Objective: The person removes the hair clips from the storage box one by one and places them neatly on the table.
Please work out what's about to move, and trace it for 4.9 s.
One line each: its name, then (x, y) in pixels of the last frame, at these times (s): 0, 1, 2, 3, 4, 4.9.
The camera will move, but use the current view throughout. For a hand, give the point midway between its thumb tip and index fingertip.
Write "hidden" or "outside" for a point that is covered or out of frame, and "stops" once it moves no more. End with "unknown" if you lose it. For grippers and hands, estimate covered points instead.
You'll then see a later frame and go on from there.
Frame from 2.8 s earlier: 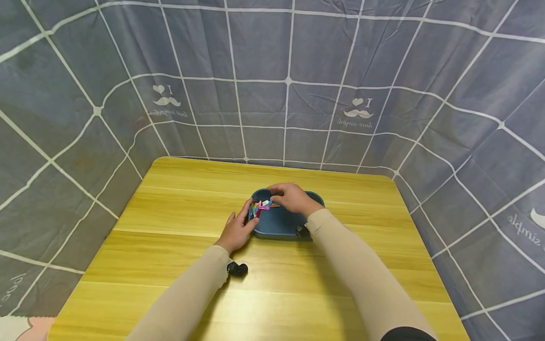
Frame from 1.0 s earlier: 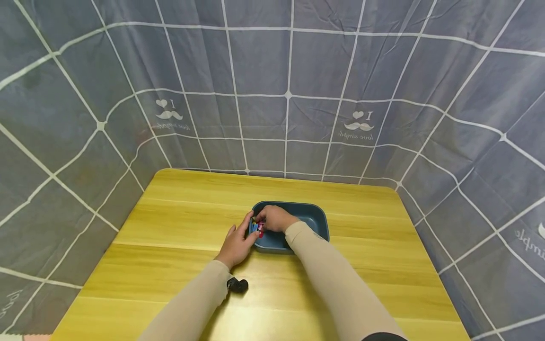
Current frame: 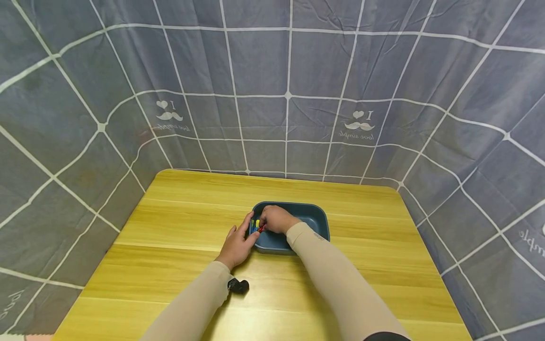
dark red hair clip: (261, 228) (262, 211) (305, 188) (339, 210) (338, 218) (337, 220)
right hand: (260, 229) (260, 213) (301, 188) (336, 211) (334, 220) (334, 221)

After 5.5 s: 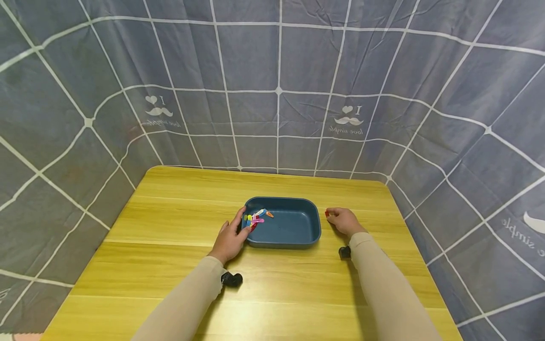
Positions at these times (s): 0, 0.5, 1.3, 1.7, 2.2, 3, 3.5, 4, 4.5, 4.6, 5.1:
right hand: (324, 214) (328, 196) (277, 195) (265, 200) (257, 205) (250, 211) (248, 217) (247, 222) stops

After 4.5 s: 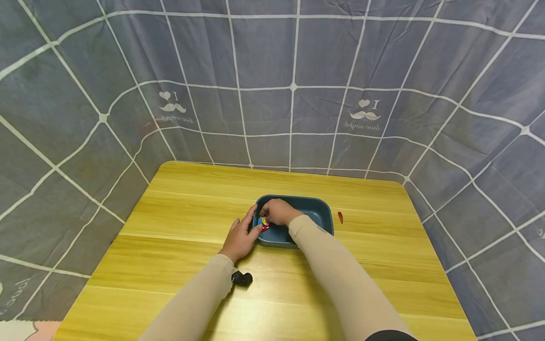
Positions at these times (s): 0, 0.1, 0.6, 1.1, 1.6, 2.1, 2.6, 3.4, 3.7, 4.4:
pink hair clip: (267, 222) (267, 222) (268, 219) (267, 220) (269, 218) (270, 211) (281, 199) (292, 197) (300, 195) (317, 193)
right hand: (260, 220) (260, 219) (262, 219) (264, 219) (265, 219) (266, 211) (275, 203) (289, 194) (296, 193) (312, 189)

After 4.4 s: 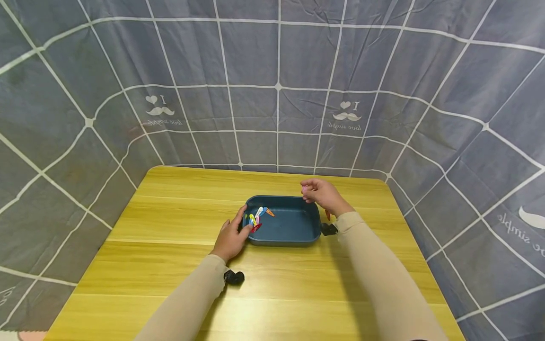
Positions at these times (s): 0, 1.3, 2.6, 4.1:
pink hair clip: (303, 192) (334, 211) (334, 214) (333, 216)
right hand: (299, 189) (330, 212) (331, 214) (322, 199)

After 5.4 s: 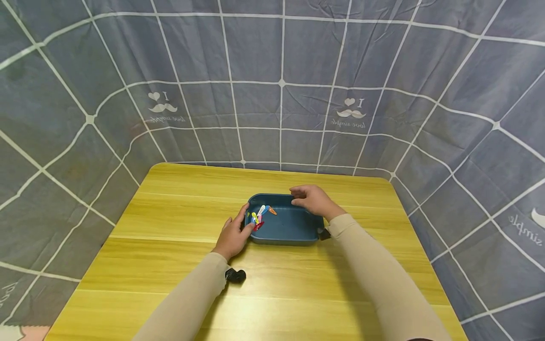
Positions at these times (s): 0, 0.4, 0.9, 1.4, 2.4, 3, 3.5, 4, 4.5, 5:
right hand: (288, 196) (279, 199) (268, 204) (261, 206) (258, 213) (261, 212) (261, 214) (262, 214) (263, 212) (263, 209)

